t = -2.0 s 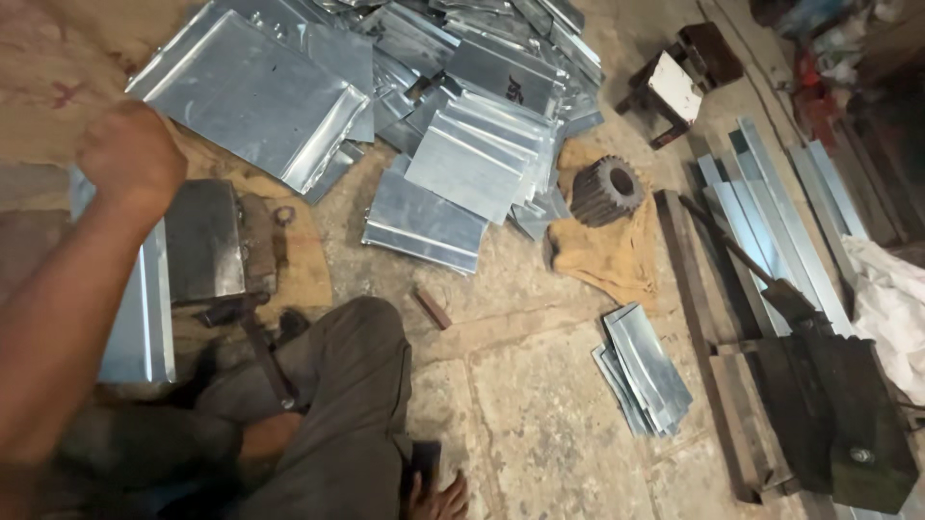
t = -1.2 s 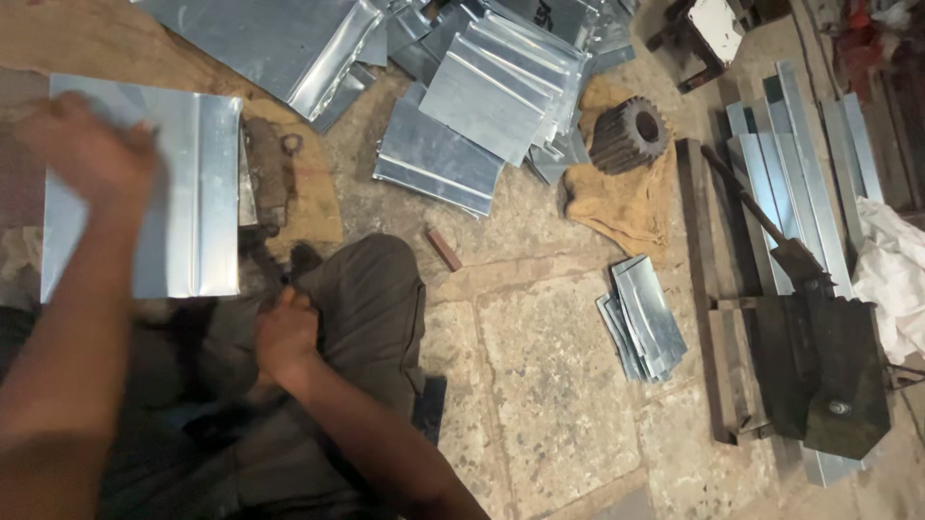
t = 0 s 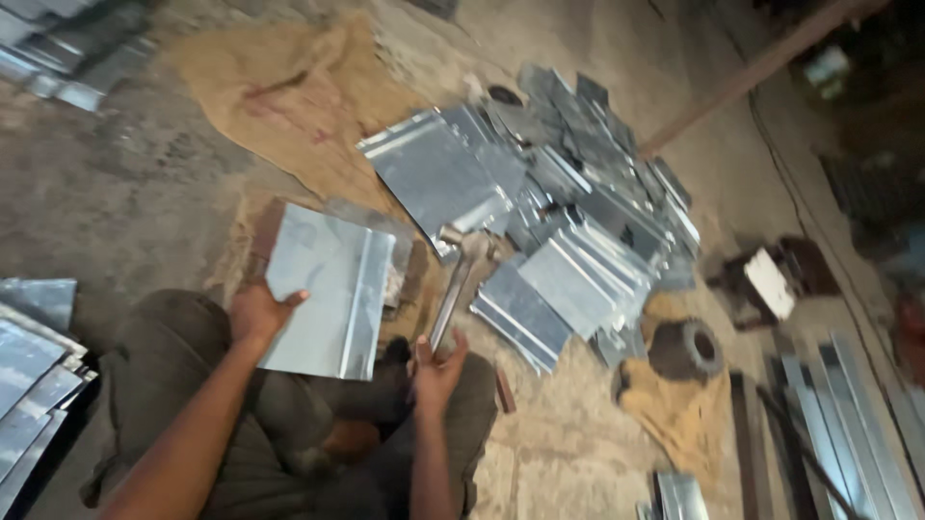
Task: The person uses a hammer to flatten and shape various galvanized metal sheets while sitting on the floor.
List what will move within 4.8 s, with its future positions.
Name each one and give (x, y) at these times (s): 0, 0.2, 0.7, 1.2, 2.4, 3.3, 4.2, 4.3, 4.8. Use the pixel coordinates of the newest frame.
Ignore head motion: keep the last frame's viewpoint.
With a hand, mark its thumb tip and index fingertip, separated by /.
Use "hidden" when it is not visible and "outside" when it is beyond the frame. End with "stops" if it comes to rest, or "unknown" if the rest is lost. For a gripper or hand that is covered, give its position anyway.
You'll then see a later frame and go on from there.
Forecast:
galvanized metal sheet with folded edge: (327, 292) (311, 291) (305, 304) (309, 310) (304, 310) (299, 314) (300, 304) stops
ball-peen hammer: (455, 286) (405, 298) (529, 304) (466, 268) (397, 276) (407, 272) (475, 265) (538, 275) (404, 280)
left hand: (307, 297)/(268, 289) (291, 295)/(251, 290) (281, 300)/(243, 299) (285, 301)/(251, 302) (281, 306)/(241, 305) (275, 307)/(239, 306) (274, 297)/(239, 298) stops
right hand: (429, 336)/(432, 340) (405, 341)/(397, 349) (456, 318)/(445, 302) (442, 323)/(424, 331) (390, 302)/(388, 313) (399, 311)/(396, 319) (456, 312)/(439, 316) (486, 315)/(474, 303) (405, 308)/(393, 328)

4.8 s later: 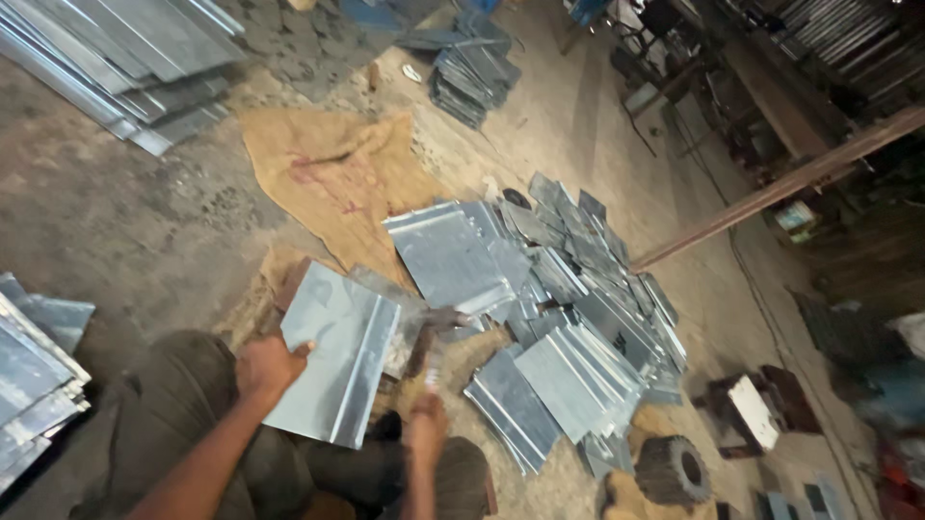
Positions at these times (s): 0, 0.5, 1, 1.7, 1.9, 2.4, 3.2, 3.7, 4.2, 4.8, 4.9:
galvanized metal sheet with folded edge: (331, 354) (337, 346) (344, 342) (343, 328) (350, 322) (350, 333) (349, 310) (353, 307) (356, 302) (358, 295) (361, 295)
ball-peen hammer: (435, 354) (595, 445) (560, 376) (506, 349) (641, 422) (465, 363) (494, 360) (511, 382) (662, 433) (485, 360) (572, 390)
left hand: (314, 342)/(278, 338) (317, 337)/(282, 331) (326, 330)/(291, 326) (325, 318)/(294, 326) (329, 315)/(297, 313) (330, 317)/(297, 291) (332, 298)/(305, 284) (334, 295)/(308, 259) (338, 291)/(310, 280) (342, 284)/(312, 271) (343, 282)/(315, 275)
right hand: (430, 382)/(414, 401) (519, 423)/(503, 395) (526, 416)/(499, 415) (486, 393)/(467, 402) (567, 424)/(546, 403) (455, 402)/(439, 422) (468, 411)/(452, 415) (458, 398)/(457, 380) (615, 440)/(579, 407) (472, 403)/(451, 409) (536, 430)/(510, 402)

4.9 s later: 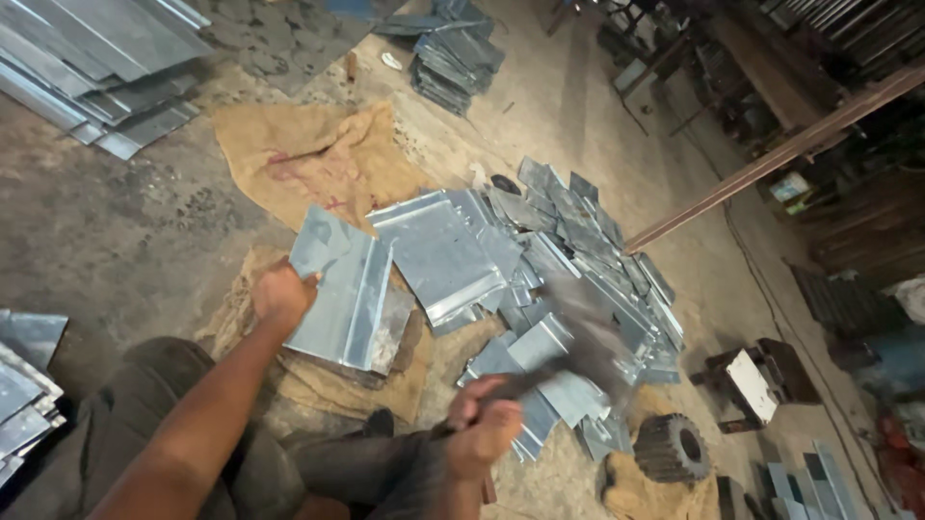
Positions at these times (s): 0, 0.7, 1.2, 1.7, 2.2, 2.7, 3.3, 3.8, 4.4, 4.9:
galvanized metal sheet with folded edge: (337, 289) (328, 285) (324, 279) (325, 280) (318, 282) (317, 279) (313, 283) (315, 285) (310, 288) (308, 291)
ball-peen hammer: (546, 371) (480, 352) (393, 363) (609, 450) (428, 365) (445, 378) (516, 405) (444, 361) (404, 364) (372, 385)
left hand: (317, 277)/(288, 271) (308, 274)/(280, 277) (304, 270)/(274, 273) (305, 273)/(275, 277) (294, 271)/(265, 276) (293, 272)/(263, 280) (287, 276)/(257, 283) stops
right hand: (511, 413)/(486, 387) (465, 396)/(443, 406) (381, 369)/(382, 370) (552, 449)/(516, 410) (424, 397)/(404, 414) (408, 403)/(393, 409) (459, 436)/(447, 418) (424, 401)/(406, 416) (405, 388)/(387, 413) (382, 401)/(367, 421)

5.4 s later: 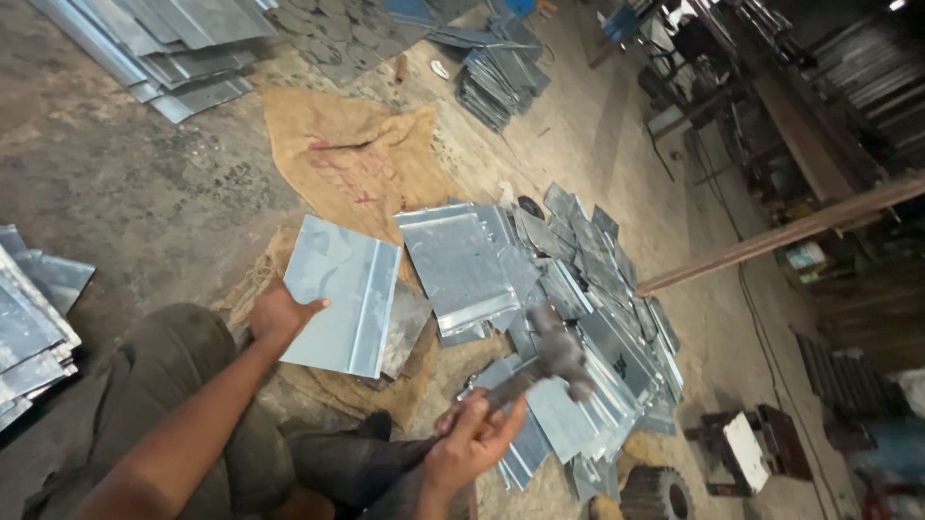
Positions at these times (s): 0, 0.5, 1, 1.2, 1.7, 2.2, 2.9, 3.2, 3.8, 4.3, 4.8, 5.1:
galvanized metal sheet with folded edge: (340, 296) (345, 298) (347, 301) (346, 300) (350, 324) (340, 325) (338, 337) (340, 332) (336, 327) (334, 339) (329, 346) (327, 338)
ball-peen hammer: (525, 378) (395, 366) (512, 360) (403, 354) (535, 390) (465, 374) (418, 377) (536, 399) (480, 354) (397, 366) (559, 395) (407, 354)
left hand: (327, 301)/(282, 288) (332, 299)/(291, 282) (334, 302)/(290, 286) (332, 302)/(290, 286) (336, 326)/(291, 298) (325, 332)/(281, 304) (322, 332)/(279, 319) (326, 332)/(280, 314) (323, 332)/(279, 312) (321, 340)/(277, 324) (315, 347)/(266, 327) (312, 344)/(267, 328)
right hand: (479, 400)/(525, 387) (378, 395)/(403, 370) (477, 392)/(516, 372) (401, 384)/(425, 361) (495, 421)/(533, 400) (444, 406)/(473, 386) (407, 397)/(429, 377) (496, 426)/(537, 402) (459, 393)/(485, 372) (401, 382)/(422, 369) (518, 408)/(551, 384) (401, 377)/(419, 359)

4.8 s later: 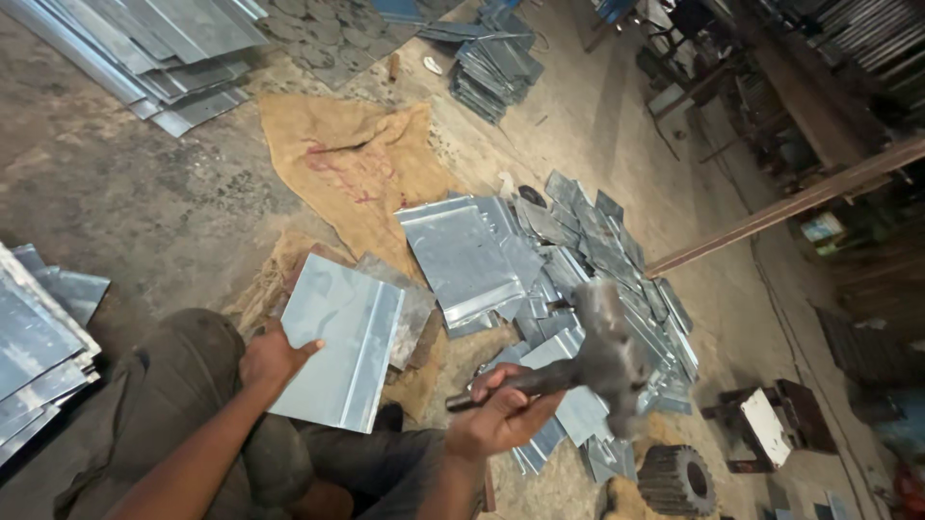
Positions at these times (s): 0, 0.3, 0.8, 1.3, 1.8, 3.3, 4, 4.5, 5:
galvanized metal sheet with folded edge: (337, 342) (335, 335) (338, 333) (332, 356) (332, 362) (331, 370) (335, 376) (411, 401) (314, 392)
ball-peen hammer: (558, 377) (412, 346) (478, 361) (509, 343) (455, 353) (446, 335) (415, 354) hidden hidden
left hand: (323, 344)/(275, 327) (320, 341)/(276, 328) (324, 336)/(285, 323) (319, 354)/(280, 336) (317, 357)/(266, 336) (321, 370)/(272, 348) (325, 374)/(276, 361) (388, 418)/(340, 369) (289, 385)/(241, 365)
right hand: (517, 392)/(550, 367) (407, 369)/(424, 350) (446, 389)/(473, 373) (471, 380)/(513, 360) (436, 376)/(460, 357) (427, 366)/(452, 346) (414, 367)/(430, 344) (390, 409)/(398, 388) unknown

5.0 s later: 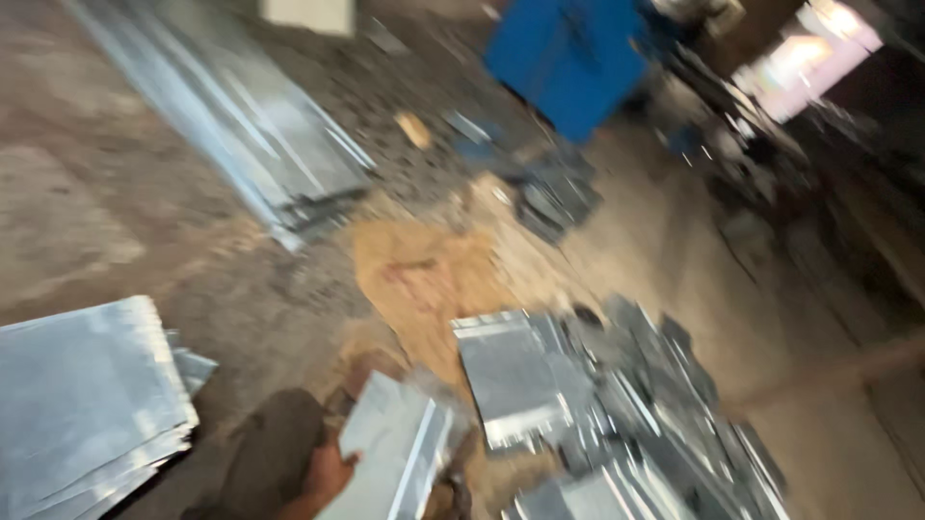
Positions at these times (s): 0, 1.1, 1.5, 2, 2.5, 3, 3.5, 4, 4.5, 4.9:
galvanized metal sheet with folded edge: (387, 455) (419, 406) (415, 400) (418, 401) (425, 389) (428, 386) (432, 377) (430, 374) (434, 370) (437, 365)
ball-peen hammer: hidden (522, 447) (476, 438) (466, 427) (479, 429) (488, 431) (497, 444) (484, 446) (480, 453) (478, 453)
left hand: (370, 444)/(342, 419) (392, 413)/(378, 400) (390, 413)/(372, 399) (392, 413)/(373, 396) (404, 398)/(378, 388) (403, 395)/(381, 384) (405, 388)/(384, 376) (405, 386)/(384, 376) (411, 380)/(387, 374) (411, 375)/(391, 360)

